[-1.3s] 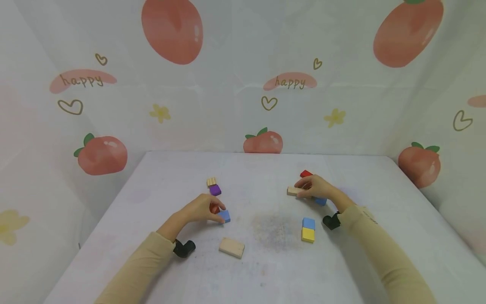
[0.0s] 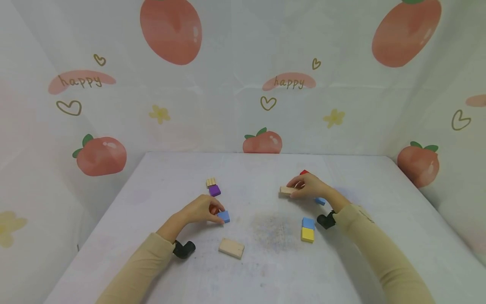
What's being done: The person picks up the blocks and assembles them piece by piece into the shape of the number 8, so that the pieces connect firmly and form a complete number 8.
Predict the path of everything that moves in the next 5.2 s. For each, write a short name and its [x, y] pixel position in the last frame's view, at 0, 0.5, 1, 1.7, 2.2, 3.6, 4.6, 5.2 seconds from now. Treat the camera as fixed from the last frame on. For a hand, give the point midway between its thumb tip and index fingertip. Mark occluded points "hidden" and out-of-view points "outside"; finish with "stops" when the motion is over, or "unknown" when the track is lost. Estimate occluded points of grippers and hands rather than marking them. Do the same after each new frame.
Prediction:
long narrow plain wooden block: [291, 193] [282, 195] [275, 198] [267, 200] stops
blue square block: [224, 216] [224, 217] [224, 216] [224, 217] [224, 217] [242, 198] [248, 194] [249, 193]
left hand: [221, 219] [221, 219] [221, 219] [221, 219] [221, 219] [240, 200] [247, 195] [249, 195]
right hand: [288, 193] [279, 195] [272, 199] [264, 201] stops

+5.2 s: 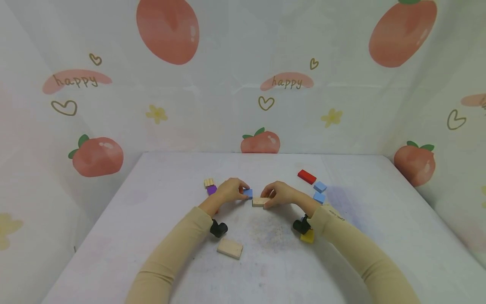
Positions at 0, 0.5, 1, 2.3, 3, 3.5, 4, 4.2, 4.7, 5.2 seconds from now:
orange square block: [212, 211] [212, 211] [212, 211] [212, 211] [212, 208] [212, 208] [217, 205] [223, 205] [236, 206] [242, 208]
left hand: [247, 195] [247, 195] [247, 195] [220, 199] [207, 213] [208, 212] [213, 208] [219, 208] [232, 209] [239, 210]

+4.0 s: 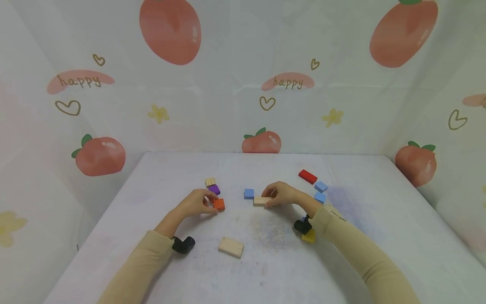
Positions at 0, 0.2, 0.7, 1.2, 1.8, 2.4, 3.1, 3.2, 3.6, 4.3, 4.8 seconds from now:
orange square block: [219, 204] [225, 204] [237, 205] [243, 207] [247, 207] stops
left hand: [215, 208] [220, 208] [233, 208] [240, 209] [244, 210] stops
right hand: [262, 203] [262, 203] [262, 203] [262, 203] [262, 203] [262, 203] [262, 203] [262, 203] [262, 203] [264, 201] [282, 196]

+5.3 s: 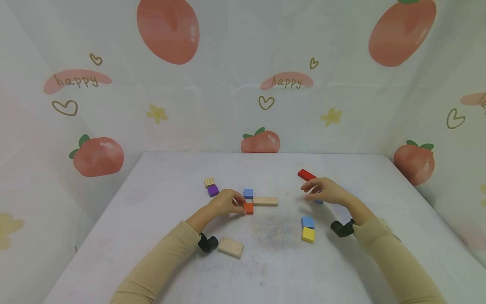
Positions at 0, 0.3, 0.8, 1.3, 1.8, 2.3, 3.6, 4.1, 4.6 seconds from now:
blue square block: [319, 200] [319, 200] [319, 200] [318, 198] [318, 197] [311, 194] [286, 188] [282, 191] [281, 192]
right hand: [303, 196] [315, 194] [319, 196] [318, 198] [318, 198] [311, 194] [284, 189] [281, 191] [279, 191]

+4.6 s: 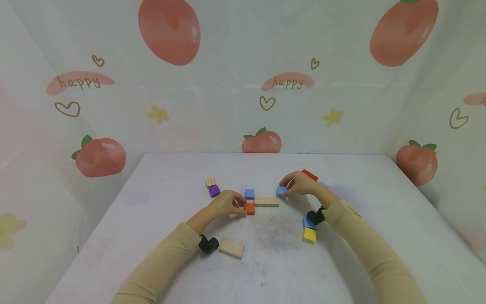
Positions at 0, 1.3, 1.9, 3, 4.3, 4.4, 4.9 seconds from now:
right hand: [280, 192] [279, 195] [279, 196] [285, 194] [306, 222] [306, 223] [308, 226]

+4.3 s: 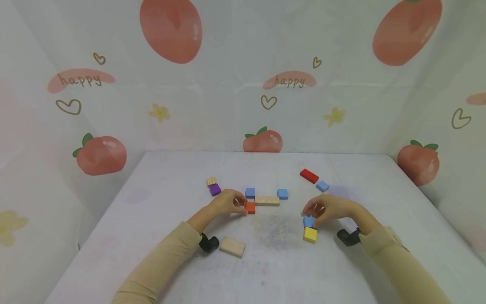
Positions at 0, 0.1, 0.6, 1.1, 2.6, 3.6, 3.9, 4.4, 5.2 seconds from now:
blue square block: [309, 222] [309, 222] [310, 222] [307, 219] [286, 209] stops
right hand: [307, 221] [307, 223] [309, 226] [307, 222] [286, 210] [285, 211] [285, 211] [285, 210] [293, 209]

